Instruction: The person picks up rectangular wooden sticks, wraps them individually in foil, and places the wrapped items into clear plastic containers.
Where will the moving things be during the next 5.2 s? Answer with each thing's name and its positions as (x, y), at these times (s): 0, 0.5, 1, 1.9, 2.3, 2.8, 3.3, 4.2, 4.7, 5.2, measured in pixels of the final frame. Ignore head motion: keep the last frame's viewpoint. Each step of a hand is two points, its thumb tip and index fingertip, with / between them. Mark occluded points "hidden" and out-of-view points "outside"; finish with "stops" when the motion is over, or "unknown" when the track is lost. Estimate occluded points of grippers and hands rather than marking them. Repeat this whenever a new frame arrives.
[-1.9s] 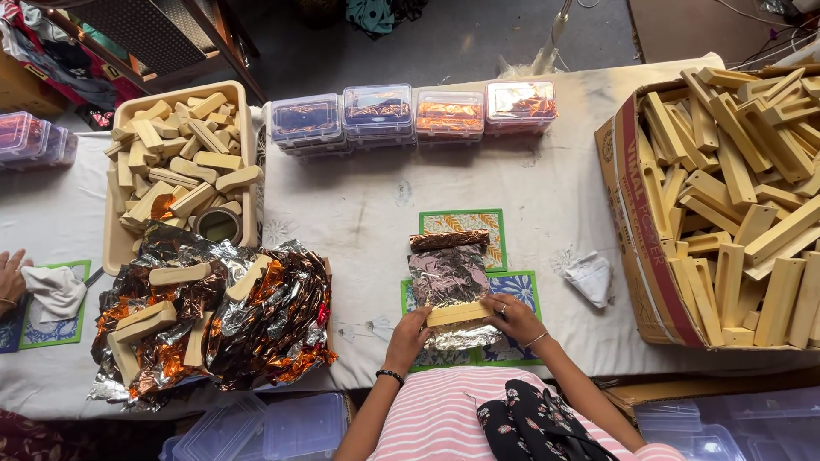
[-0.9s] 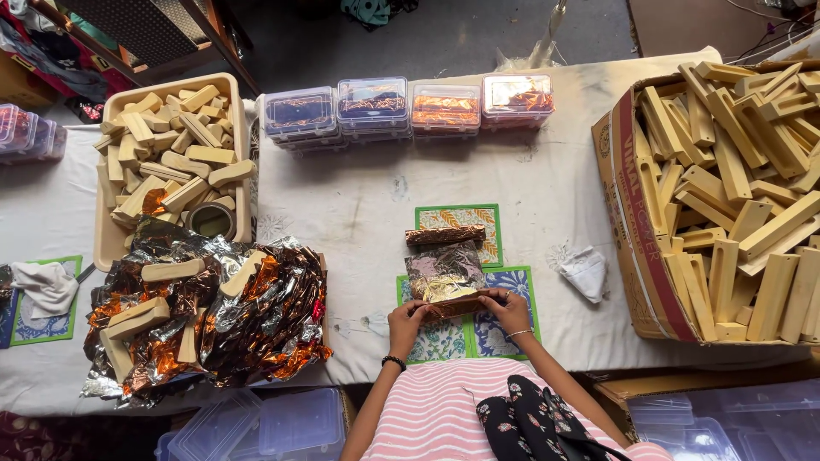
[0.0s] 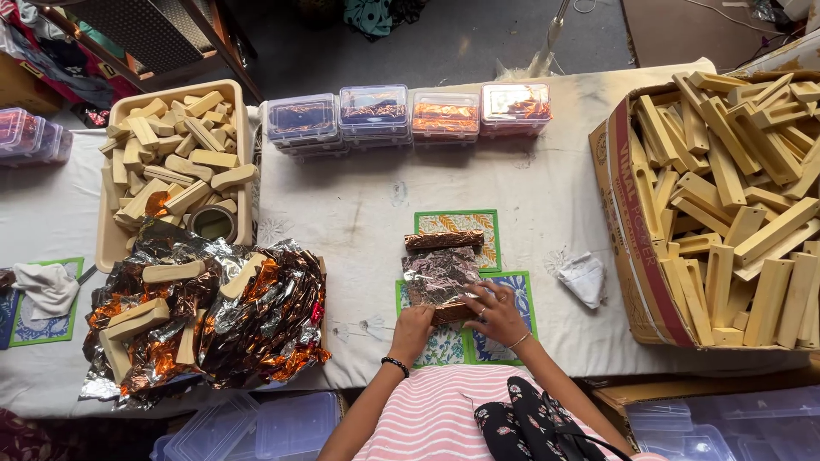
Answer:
wooden stick wrapped in copper foil: (454, 311) (452, 313) (452, 308) (443, 311) (438, 318) (437, 326) (434, 324) (426, 317) (422, 306) (428, 302)
copper and silver foil sheet: (442, 278) (442, 279) (441, 278) (439, 283) (441, 291) (433, 302) (429, 303) (430, 296) (419, 297) (429, 290)
left hand: (433, 328)/(434, 306) (432, 330)/(428, 308) (433, 323)/(426, 307) (431, 325)/(424, 315) (429, 293)/(446, 277) (413, 302)/(460, 282) (415, 289)/(455, 273) (417, 275)/(456, 272) (419, 274)/(443, 264) (421, 274)/(456, 273)
right hand: (466, 325)/(460, 297) (480, 323)/(471, 299) (475, 316)/(471, 297) (465, 317)/(450, 300) (463, 316)/(451, 302) (463, 325)/(450, 311) (460, 316)/(441, 305) (452, 312)/(440, 298) (440, 292)/(438, 289) (441, 304)/(430, 292)

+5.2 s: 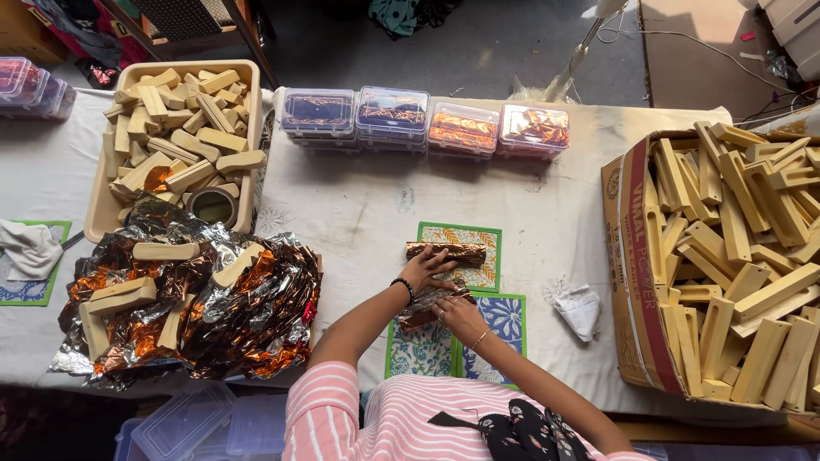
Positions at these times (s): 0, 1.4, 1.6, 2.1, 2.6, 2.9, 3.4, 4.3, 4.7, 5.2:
wooden stick wrapped in copper foil: (429, 314) (452, 299) stops
clear plastic container with hinged lid: hidden outside outside outside outside outside (474, 232) (449, 225) (512, 307) (446, 321)
left hand: (422, 283)/(457, 287) (441, 366)/(450, 346) (442, 350)/(450, 333) (452, 343)/(464, 329) (448, 345)/(460, 327) (485, 350)/(488, 330) (511, 323)/(496, 294) (429, 332)/(421, 318) (522, 342)/(491, 287) (446, 338)/(434, 304)
right hand: (441, 317)/(431, 303) (596, 368)/(599, 358) outside outside outside outside (572, 329)/(578, 320) (461, 257)/(462, 215) (509, 352)/(522, 312) (469, 358)/(466, 314)

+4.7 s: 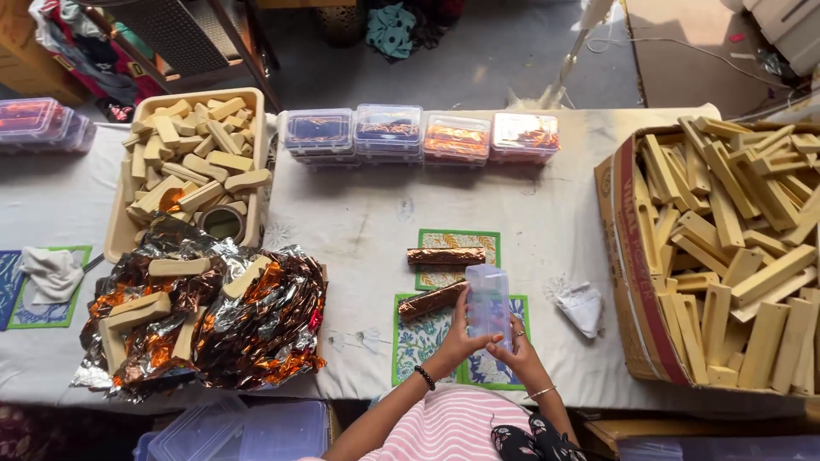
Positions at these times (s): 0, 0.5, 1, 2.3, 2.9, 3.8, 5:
wooden stick wrapped in copper foil: (432, 301) (432, 301) (432, 301) (458, 310) (423, 283) (456, 306) (464, 319)
clear plastic container with hinged lid: (488, 307) (422, 323) (443, 322) (478, 309) (470, 312) (464, 309) (471, 321)
left hand: (496, 340)/(467, 289) (421, 338)/(413, 308) (401, 337)/(419, 311) (466, 319)/(456, 318) (428, 301)/(415, 298) (462, 316)/(450, 310) (440, 270)/(447, 253)
right hand: (488, 351)/(502, 313) (446, 358)/(445, 317) (498, 315)/(490, 309) (505, 329)/(514, 316) (499, 331)/(502, 318) (485, 335)/(490, 315) (498, 342)/(502, 324)

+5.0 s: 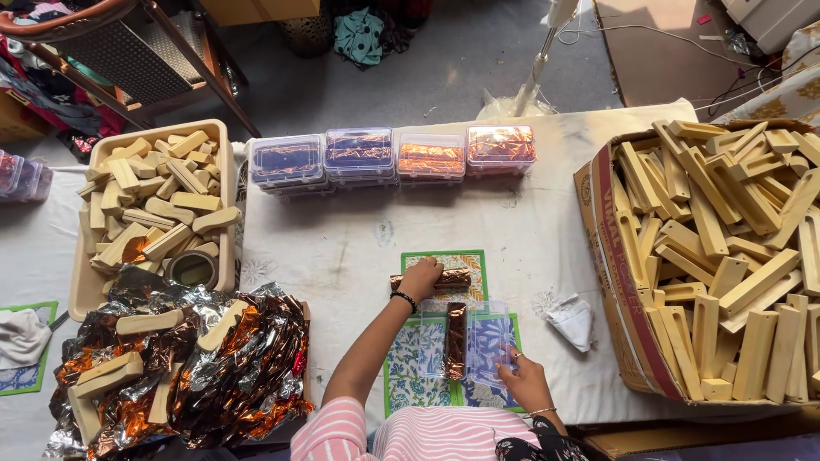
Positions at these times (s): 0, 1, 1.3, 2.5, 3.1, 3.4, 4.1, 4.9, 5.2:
copper foil-wrapped stick: (433, 280) (440, 322) (420, 316) (441, 327) (446, 329) (445, 329) (442, 330) (422, 357) (442, 359)
clear plastic container with hinged lid: (469, 343) (473, 348) (475, 349) (476, 349) (476, 349) (477, 349) (478, 346) (527, 318) (512, 318)
left hand: (432, 289)/(438, 271) (448, 336)/(433, 328) (430, 332)/(414, 328) (445, 342)/(431, 332) (446, 340)/(431, 304) (445, 337)/(439, 298) (451, 348)/(439, 306) (422, 346)/(437, 334) (434, 346)/(452, 341)
right hand: (498, 364)/(501, 343) (500, 363)/(499, 342) (500, 364)/(499, 343) (499, 365)/(499, 343) (499, 365)/(499, 344) (498, 365)/(498, 343) (506, 362)/(509, 341) (550, 343)/(583, 317) (477, 357)/(488, 333)

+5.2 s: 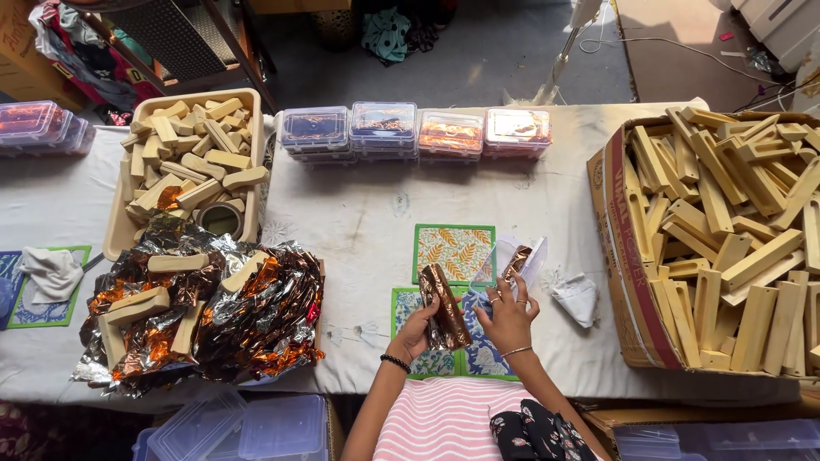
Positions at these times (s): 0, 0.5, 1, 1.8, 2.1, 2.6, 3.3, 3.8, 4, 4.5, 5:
wooden stick wrapped in copper foil: (514, 266) (514, 266) (514, 266) (514, 266) (514, 266) (502, 283) (455, 322) (465, 321) stops
copper foil-wrapped stick: (443, 307) (455, 312) (447, 321) (436, 320) (431, 320) (425, 317) (424, 298) (460, 306) (464, 306) stops
clear plastic container with hinged lid: (511, 266) (511, 266) (511, 266) (511, 266) (511, 266) (495, 279) (458, 334) (465, 338) stops
left hand: (437, 296)/(454, 296) (444, 308)/(453, 304) (434, 311)/(451, 313) (440, 309)/(447, 303) (439, 315)/(438, 294) (430, 309)/(426, 289) (417, 317)/(414, 287) (442, 315)/(454, 291) (446, 322)/(454, 294) (451, 336)/(448, 314) (437, 308)/(444, 293)
right hand: (477, 312)/(489, 291) (462, 319)/(475, 299) (452, 320)/(450, 314) (448, 319)/(444, 314) (452, 319)/(442, 309) (515, 262)/(524, 252) (493, 333)/(478, 333) (469, 308)/(465, 297) (470, 311)/(469, 305) (479, 314)/(478, 308) (496, 284)/(479, 310)

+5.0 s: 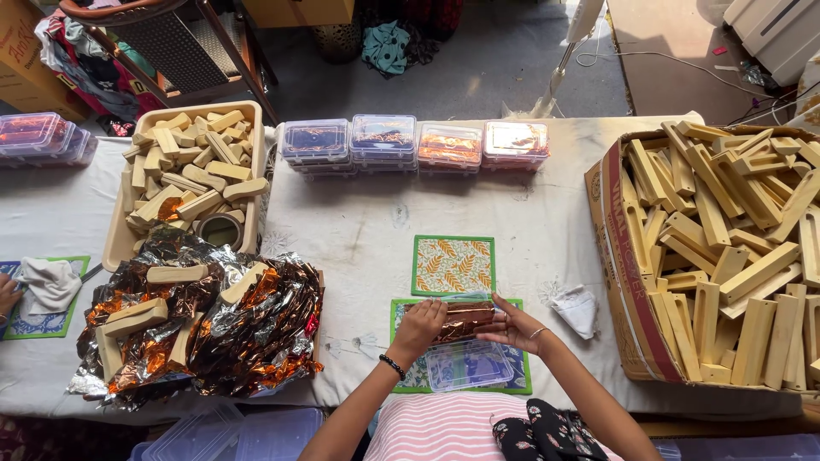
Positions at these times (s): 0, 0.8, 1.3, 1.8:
left hand: (437, 318)/(444, 302) (429, 326)/(412, 290) (441, 327)/(438, 299) (462, 319)/(465, 304)
right hand: (495, 294)/(478, 319) (500, 301)/(499, 304) (475, 302)/(475, 304) (473, 304)/(472, 306)

